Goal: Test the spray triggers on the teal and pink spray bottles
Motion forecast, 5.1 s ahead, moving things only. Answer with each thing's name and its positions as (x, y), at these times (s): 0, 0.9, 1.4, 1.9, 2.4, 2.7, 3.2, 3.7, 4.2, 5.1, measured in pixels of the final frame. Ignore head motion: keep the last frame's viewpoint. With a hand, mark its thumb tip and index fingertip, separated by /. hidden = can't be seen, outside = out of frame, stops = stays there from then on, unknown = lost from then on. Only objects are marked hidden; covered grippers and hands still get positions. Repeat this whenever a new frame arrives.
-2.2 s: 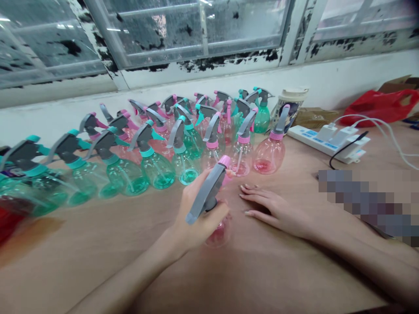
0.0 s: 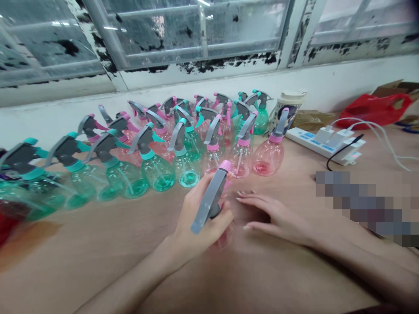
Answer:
pink spray bottle: (218, 216) (289, 199) (306, 157) (295, 147) (295, 154) stops
left hand: (224, 203)/(229, 184) (310, 224)/(287, 167) (240, 230)/(236, 204) (225, 243)/(226, 230) (195, 250)/(198, 233) (154, 260)/(156, 234) (120, 255)/(122, 235) (117, 256)/(121, 236) stops
right hand: (247, 229)/(237, 201) (285, 231)/(280, 204) (301, 168)/(305, 150) (291, 156)/(294, 136) (280, 194)/(279, 175) (205, 235)/(198, 218) (185, 240)/(181, 220) stops

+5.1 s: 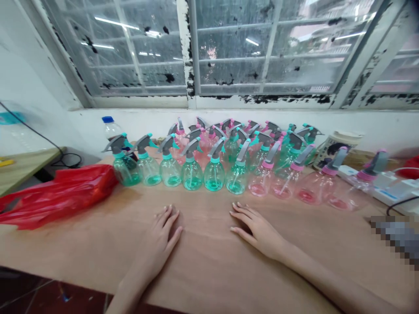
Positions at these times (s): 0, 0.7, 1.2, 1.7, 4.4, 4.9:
teal spray bottle: (124, 164) (130, 170) (124, 184) (186, 213) (253, 206) (254, 209)
left hand: (179, 227)/(179, 213) (124, 164)/(115, 158) (124, 180)/(109, 177) (195, 217)/(179, 208) (275, 190)/(275, 183) unknown
right hand: (234, 231)/(229, 215) (220, 245)/(213, 233) (217, 249)/(211, 244) (234, 253)/(230, 224) (287, 217)/(278, 208) (288, 217)/(278, 209)

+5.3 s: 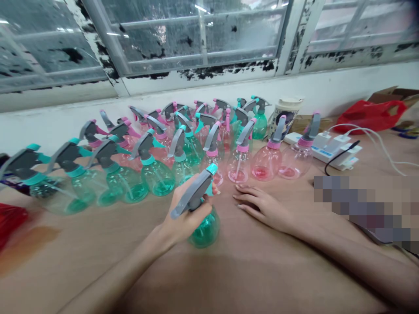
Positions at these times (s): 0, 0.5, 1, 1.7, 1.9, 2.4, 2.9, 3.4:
teal spray bottle: (202, 215) (202, 215) (202, 215) (202, 215) (202, 214) (203, 214) (206, 215) (220, 228)
left hand: (207, 200)/(211, 196) (211, 201)/(216, 190) (210, 201)/(216, 189) (209, 201)/(214, 197) (211, 203)/(217, 196) (212, 202)/(215, 194) (216, 201)/(218, 194) (231, 212)/(231, 208)

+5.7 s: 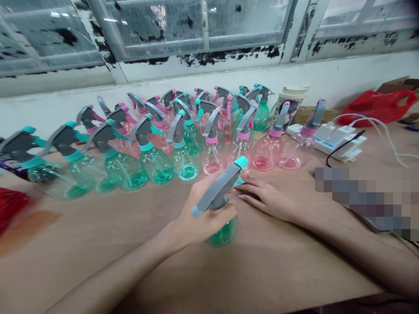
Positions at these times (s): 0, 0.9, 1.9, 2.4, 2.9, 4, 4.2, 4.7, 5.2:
teal spray bottle: (219, 212) (220, 212) (220, 216) (220, 217) (155, 255) outside outside (8, 200) (9, 187)
teal spray bottle: (50, 172) (50, 172) (50, 172) (50, 172) (50, 172) (57, 192) (49, 197) (48, 233) (70, 252)
right hand: (242, 197)/(232, 188) (242, 197)/(232, 189) (241, 196)/(232, 190) (239, 197)/(230, 188) (212, 202)/(210, 197) (30, 192)/(58, 176) (22, 202)/(51, 179) (11, 250)/(56, 210) (42, 274)/(79, 234)

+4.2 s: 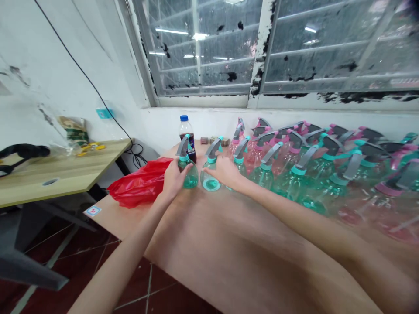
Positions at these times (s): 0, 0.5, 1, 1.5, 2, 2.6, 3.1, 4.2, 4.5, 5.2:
teal spray bottle: (187, 167) (193, 164) (196, 156) stops
teal spray bottle: (211, 171) (221, 197) (251, 222) (386, 299) outside outside outside outside (417, 265) outside
left hand: (191, 164)/(185, 160) (197, 159)/(187, 151) (244, 219)/(233, 192) outside/(403, 245) outside outside outside outside outside outside
right hand: (204, 169)/(214, 159) (211, 198)/(224, 183) (242, 228)/(254, 211) outside/(354, 270) (412, 301)/(377, 259) (400, 292)/(367, 250) (402, 290)/(367, 251) (400, 290)/(370, 251) (401, 290)/(368, 250) (402, 290)/(367, 249)

